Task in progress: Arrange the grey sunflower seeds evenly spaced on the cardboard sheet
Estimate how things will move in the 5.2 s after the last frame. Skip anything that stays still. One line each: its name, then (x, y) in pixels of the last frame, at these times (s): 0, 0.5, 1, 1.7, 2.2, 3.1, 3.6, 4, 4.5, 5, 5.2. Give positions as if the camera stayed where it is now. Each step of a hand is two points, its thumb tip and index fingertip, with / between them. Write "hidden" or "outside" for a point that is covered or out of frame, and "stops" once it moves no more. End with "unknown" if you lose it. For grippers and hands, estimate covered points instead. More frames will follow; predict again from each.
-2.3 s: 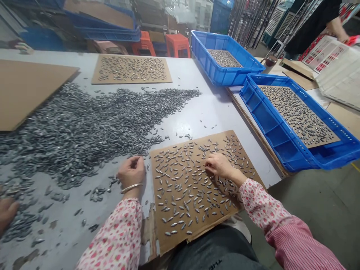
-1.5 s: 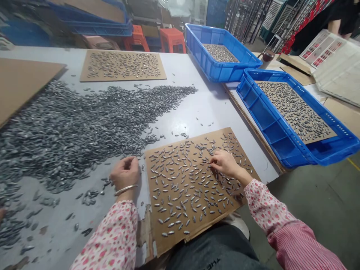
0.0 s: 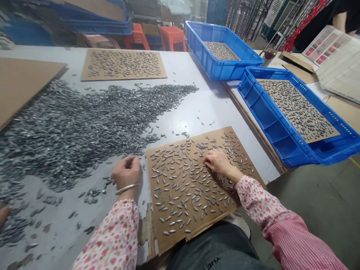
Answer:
right hand: (205, 162)/(207, 162) (205, 158)/(207, 158) (204, 163)/(205, 163) (206, 165)/(208, 165) (204, 164)/(205, 164) (202, 160)/(201, 160) (200, 159)/(200, 158) (194, 154)/(196, 154) (189, 148)/(191, 149) (200, 145)/(203, 145) (196, 146)/(197, 145)

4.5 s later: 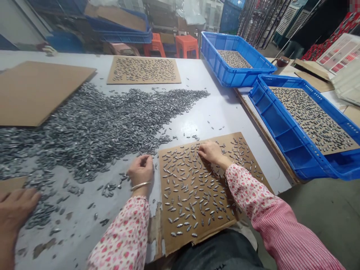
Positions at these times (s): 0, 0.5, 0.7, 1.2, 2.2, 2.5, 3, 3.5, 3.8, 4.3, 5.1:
right hand: (199, 151)/(201, 151) (210, 148)/(212, 148) (206, 149)/(207, 148) (206, 149)/(207, 149) (207, 151)/(207, 151) (209, 147)/(210, 148) (207, 146)/(206, 146) (207, 146)/(208, 147) (206, 143)/(206, 144) (202, 142)/(202, 143) (211, 147)/(211, 149)

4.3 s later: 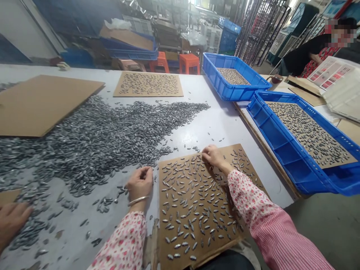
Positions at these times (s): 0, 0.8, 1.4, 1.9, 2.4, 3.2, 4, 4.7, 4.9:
right hand: (203, 154)/(203, 155) (211, 159)/(211, 161) (209, 160)/(210, 160) (208, 160)/(209, 160) (205, 159)/(206, 159) (208, 157)/(209, 158) (213, 159)/(213, 158) (212, 157)/(213, 157) (211, 155)/(212, 156)

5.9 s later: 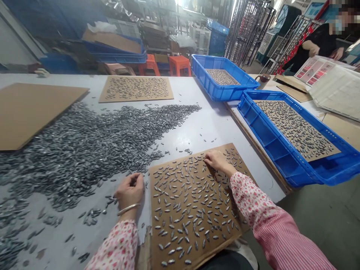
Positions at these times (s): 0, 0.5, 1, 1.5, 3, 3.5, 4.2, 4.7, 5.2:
right hand: (206, 159)/(207, 161) (206, 157)/(207, 159) (205, 162)/(207, 162) (204, 168)/(204, 166) (205, 166)/(208, 166) (203, 169)/(204, 169) (215, 157)/(216, 158) (212, 160)/(213, 161) (206, 171)/(208, 171)

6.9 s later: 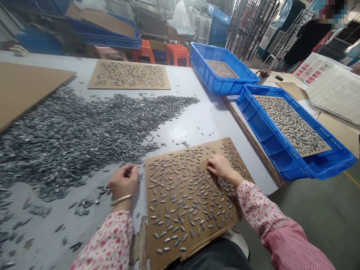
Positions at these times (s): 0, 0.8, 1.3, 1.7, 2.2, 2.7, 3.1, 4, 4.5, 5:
right hand: (208, 167)/(209, 167) (211, 165)/(212, 164) (212, 163)/(213, 163) (216, 165)/(217, 166) (213, 165)/(215, 166) (204, 165)/(205, 165) (207, 159)/(209, 159) (204, 161)/(204, 161) (214, 156)/(214, 157) (205, 158)/(207, 158)

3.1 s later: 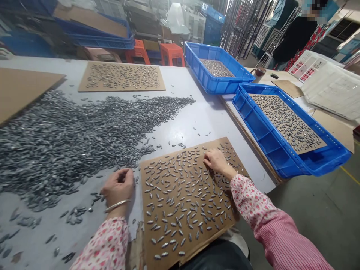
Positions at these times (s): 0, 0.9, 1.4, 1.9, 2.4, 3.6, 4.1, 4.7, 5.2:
right hand: (204, 160)/(206, 160) (202, 162)/(201, 162) (211, 157)/(211, 157) (202, 159)/(204, 159) (200, 158)/(201, 159) (204, 147)/(204, 148) (204, 148)/(205, 149) (204, 152)/(205, 155) (207, 152)/(207, 152)

